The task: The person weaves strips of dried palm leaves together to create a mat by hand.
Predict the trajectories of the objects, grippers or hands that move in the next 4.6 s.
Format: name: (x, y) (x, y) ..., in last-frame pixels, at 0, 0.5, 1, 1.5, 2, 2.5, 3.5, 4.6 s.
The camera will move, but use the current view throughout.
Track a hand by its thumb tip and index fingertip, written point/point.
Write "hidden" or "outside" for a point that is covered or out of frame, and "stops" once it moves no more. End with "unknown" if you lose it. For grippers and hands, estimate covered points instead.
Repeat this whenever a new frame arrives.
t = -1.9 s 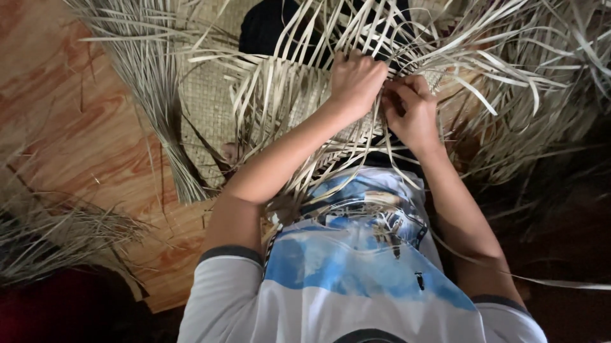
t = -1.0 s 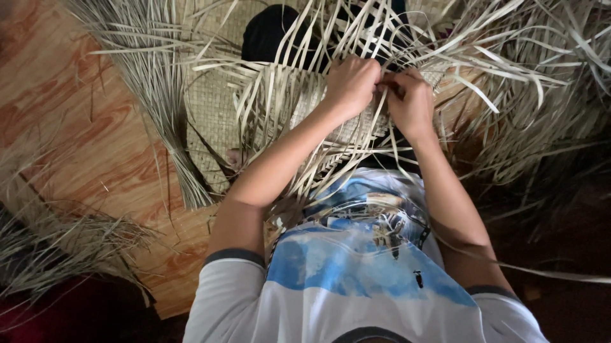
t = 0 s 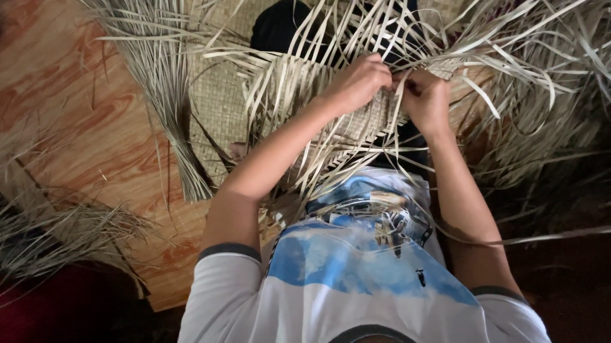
left hand: (381, 85)/(388, 87) (363, 78)/(375, 75) (367, 77)/(375, 81) (380, 91)/(383, 90) (370, 87)/(362, 84) (369, 81)/(362, 85) (367, 90)/(358, 94) (371, 91)/(370, 81)
right hand: (404, 84)/(394, 83) (386, 86)/(386, 88) (382, 91)/(382, 86) (379, 90)/(378, 89) (376, 87)/(386, 82) (365, 104)/(372, 91) (381, 81)/(378, 87) (372, 105)/(379, 98)

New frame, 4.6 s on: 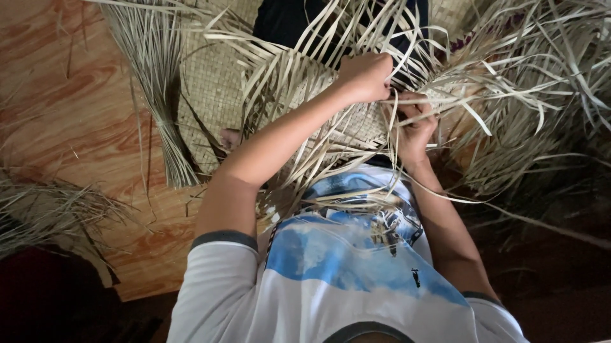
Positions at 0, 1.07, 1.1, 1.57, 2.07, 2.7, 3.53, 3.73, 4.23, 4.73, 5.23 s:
partly woven palm leaf mat: (336, 100) (336, 100) (336, 99) (337, 100) (339, 101) (340, 100) (348, 89) stops
left hand: (381, 93)/(381, 83) (380, 88)/(386, 89) (380, 87)/(386, 89) (385, 91)/(385, 90) (392, 78)/(386, 89) (403, 84)/(392, 82) (423, 83)/(406, 31) (398, 66)/(414, 12) (371, 112)/(425, 93) (394, 98)/(400, 101) (382, 71)/(386, 47)
right hand: (382, 108)/(390, 102) (389, 104)/(400, 96) (387, 104)/(400, 91) (385, 108)/(398, 93) (395, 98)/(402, 98) (435, 83)/(426, 41) (516, 164)/(497, 131) (403, 106)/(406, 75) (460, 33)/(458, 28) (396, 77)/(396, 70) (392, 77)/(394, 65)

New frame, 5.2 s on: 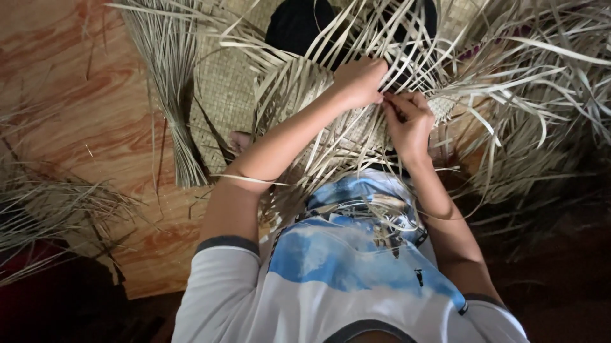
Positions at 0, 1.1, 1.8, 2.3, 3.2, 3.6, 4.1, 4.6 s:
left hand: (377, 97)/(381, 75) (369, 87)/(378, 80) (366, 88)/(364, 96) (361, 90)/(361, 100) (358, 84)/(355, 92) (353, 88)/(350, 90) (347, 85)/(350, 87) (364, 78)/(370, 87)
right hand: (386, 103)/(388, 92) (376, 100)/(376, 92) (376, 95)/(376, 100) (386, 94)/(376, 96) (377, 96)/(371, 89) (388, 85)/(367, 94) (385, 86)/(376, 86) (370, 103)/(382, 76)

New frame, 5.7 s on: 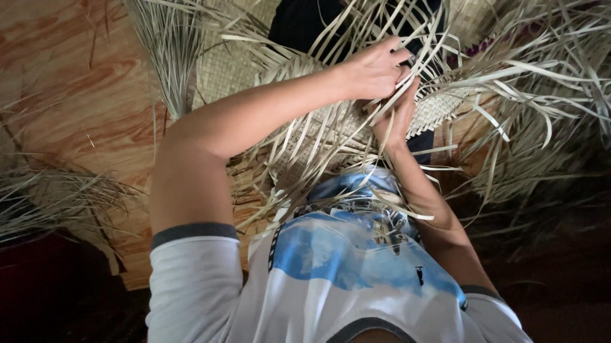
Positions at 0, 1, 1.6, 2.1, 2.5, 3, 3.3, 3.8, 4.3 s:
left hand: (375, 85)/(374, 78) (365, 85)/(360, 88) (363, 78)/(366, 81) (360, 83)/(361, 85) (361, 85)/(356, 91) (357, 81)/(363, 80) (360, 82)/(360, 82) (361, 82)/(366, 84) (369, 90)/(371, 92)
right hand: (375, 99)/(404, 76) (382, 87)/(382, 85) (373, 88)/(367, 95) (372, 92)/(369, 98) (365, 101)/(371, 88) (378, 96)/(378, 92) (360, 101)/(367, 96) (372, 102)/(371, 96) (382, 89)/(380, 84)

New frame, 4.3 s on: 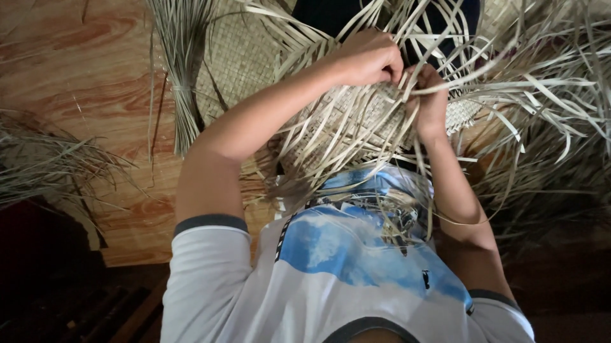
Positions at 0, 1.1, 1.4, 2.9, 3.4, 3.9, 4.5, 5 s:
partly woven palm leaf mat: (365, 100) (377, 106) (387, 114) (367, 99) (367, 99) (367, 99) (346, 91) (365, 87)
left hand: (393, 82)/(395, 84) (398, 99)/(413, 90) (460, 80)/(486, 61) (171, 193)/(171, 196) (262, 222)/(291, 263) (81, 137)/(95, 134) (350, 88)/(352, 85) (339, 180)/(364, 164)
right hand: (406, 82)/(406, 77) (403, 84)/(398, 81) (388, 89)/(391, 93) (526, 79)/(581, 90) unknown

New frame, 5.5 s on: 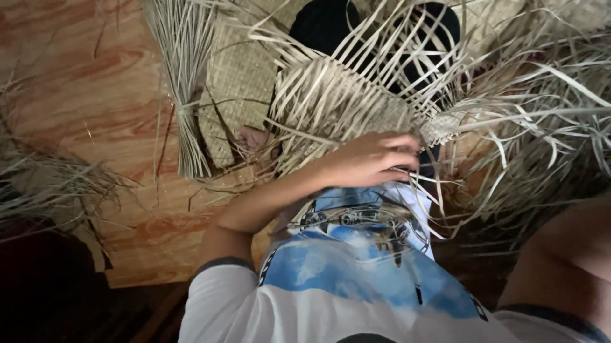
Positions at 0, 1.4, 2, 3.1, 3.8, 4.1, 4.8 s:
partly woven palm leaf mat: (357, 114) (374, 114) (374, 117) (383, 129) (387, 132) (384, 130) (383, 122)
left hand: (405, 178)/(414, 164) (384, 85)/(389, 85) (383, 89)/(384, 90) (369, 93)/(369, 86) (383, 75)/(386, 54) (389, 102)/(379, 69) (392, 104)/(400, 63)

